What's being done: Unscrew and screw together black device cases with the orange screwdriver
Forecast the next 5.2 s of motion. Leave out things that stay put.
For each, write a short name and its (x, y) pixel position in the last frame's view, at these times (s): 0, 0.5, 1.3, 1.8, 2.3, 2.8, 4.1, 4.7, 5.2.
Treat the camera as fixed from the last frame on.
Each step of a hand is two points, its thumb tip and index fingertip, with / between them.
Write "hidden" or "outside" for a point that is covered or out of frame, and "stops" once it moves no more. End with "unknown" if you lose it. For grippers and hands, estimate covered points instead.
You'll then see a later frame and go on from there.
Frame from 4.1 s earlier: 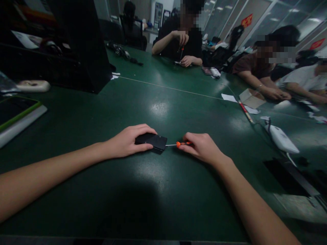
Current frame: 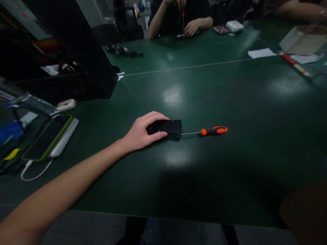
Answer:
orange and black screwdriver: (205, 132) (205, 132) (205, 132) (205, 132) (205, 132) (205, 132) (195, 143) (188, 136) (185, 136)
black case body with green circuit board: (165, 131) (165, 131) (165, 128) (165, 128) (166, 126) (168, 126) stops
flat black case lid: (166, 126) (166, 127) (165, 124) (165, 124) (166, 122) (167, 122) (168, 121) stops
left hand: (168, 134)/(169, 121) (164, 135)/(164, 122) (163, 131)/(162, 119) (155, 132)/(157, 119) (157, 132)/(159, 117) (158, 132)/(160, 119) stops

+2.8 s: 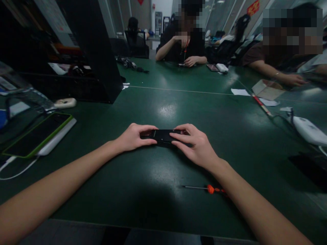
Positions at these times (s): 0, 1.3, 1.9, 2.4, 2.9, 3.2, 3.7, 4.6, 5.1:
orange and black screwdriver: (211, 189) (187, 158) (182, 150) (179, 150) (178, 147) (183, 154) (176, 155) stops
right hand: (174, 142)/(169, 135) (193, 166)/(189, 157) (188, 155)/(185, 149) (182, 154)/(180, 149) (180, 151)/(181, 148) (186, 158)/(186, 156) (170, 140)/(168, 132) (173, 140)/(170, 133) (175, 140)/(173, 130)

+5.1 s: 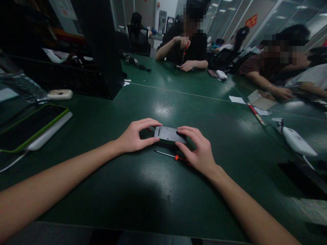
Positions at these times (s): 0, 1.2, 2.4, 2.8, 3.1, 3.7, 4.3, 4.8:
black case body with green circuit board: (169, 141) (170, 144) (168, 144) (168, 144) (168, 144) (168, 144) (168, 140) (222, 128)
flat black case lid: (170, 134) (171, 135) (171, 135) (172, 134) (172, 137) (170, 139) (164, 119) (158, 117)
left hand: (159, 140)/(163, 127) (159, 141)/(161, 126) (156, 134)/(158, 132) (158, 136)/(158, 133) (158, 137)/(158, 133) (160, 148)/(163, 131) (154, 123)/(154, 117) (150, 117)/(150, 118)
right hand: (178, 142)/(177, 133) (182, 146)/(182, 138) (184, 143)/(183, 139) (187, 138)/(185, 139) (186, 137)/(183, 131) (184, 137)/(180, 132) (177, 147)/(176, 133) (228, 135)/(231, 127)

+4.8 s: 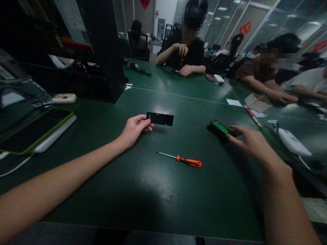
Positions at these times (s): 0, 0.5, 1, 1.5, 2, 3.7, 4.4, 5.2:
black case body with green circuit board: (220, 130) (259, 138) (266, 143) stops
flat black case lid: (160, 119) (165, 122) (171, 148) (273, 136) (263, 136) (272, 140) stops
black device case: (301, 180) (301, 180) (301, 180) (301, 180) (301, 180) (301, 180) (292, 171) (171, 140)
left hand: (152, 119)/(152, 121) (157, 123)/(157, 125) (164, 145)/(173, 146) (164, 140)/(171, 137) (164, 141)/(171, 139) (165, 145)/(173, 146) (163, 136)/(168, 136) (166, 145)/(169, 134)
right hand: (226, 136)/(229, 128) (260, 133)/(267, 130) (179, 156)/(169, 149) (274, 137)/(280, 136) (265, 137)/(268, 136) (274, 145)/(292, 150) (285, 171)/(296, 169) (182, 149)/(178, 136)

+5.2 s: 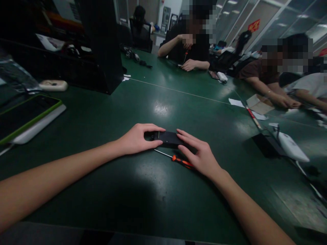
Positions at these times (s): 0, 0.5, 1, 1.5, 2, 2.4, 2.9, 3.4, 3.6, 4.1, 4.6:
orange and black screwdriver: (175, 159) (175, 159) (178, 159) (190, 147) (203, 141) (216, 115) (199, 120) (198, 120) (195, 123) (195, 125) (190, 132)
right hand: (180, 148)/(176, 135) (176, 156)/(182, 130) (187, 165)/(180, 138) (198, 139)/(193, 130) (209, 125)/(207, 124) (219, 107)/(246, 87) (192, 122)/(217, 100) (191, 123)/(219, 94) (187, 128)/(211, 100) (185, 130)/(212, 109) (181, 139)/(202, 123)

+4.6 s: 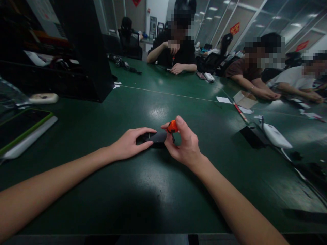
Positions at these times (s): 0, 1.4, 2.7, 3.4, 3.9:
orange and black screwdriver: (171, 129) (186, 124) (183, 123) (179, 124) (176, 126)
right hand: (168, 137)/(178, 120) (177, 122)/(181, 124) (174, 123)/(180, 119) (172, 126)/(172, 123) (167, 130)/(166, 130)

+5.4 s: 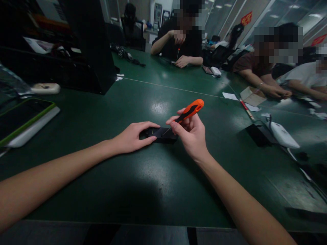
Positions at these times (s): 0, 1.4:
orange and black screwdriver: (178, 120) (170, 129)
left hand: (156, 138)/(160, 128) (172, 134)/(176, 130)
right hand: (170, 122)/(176, 115) (163, 133)/(159, 136)

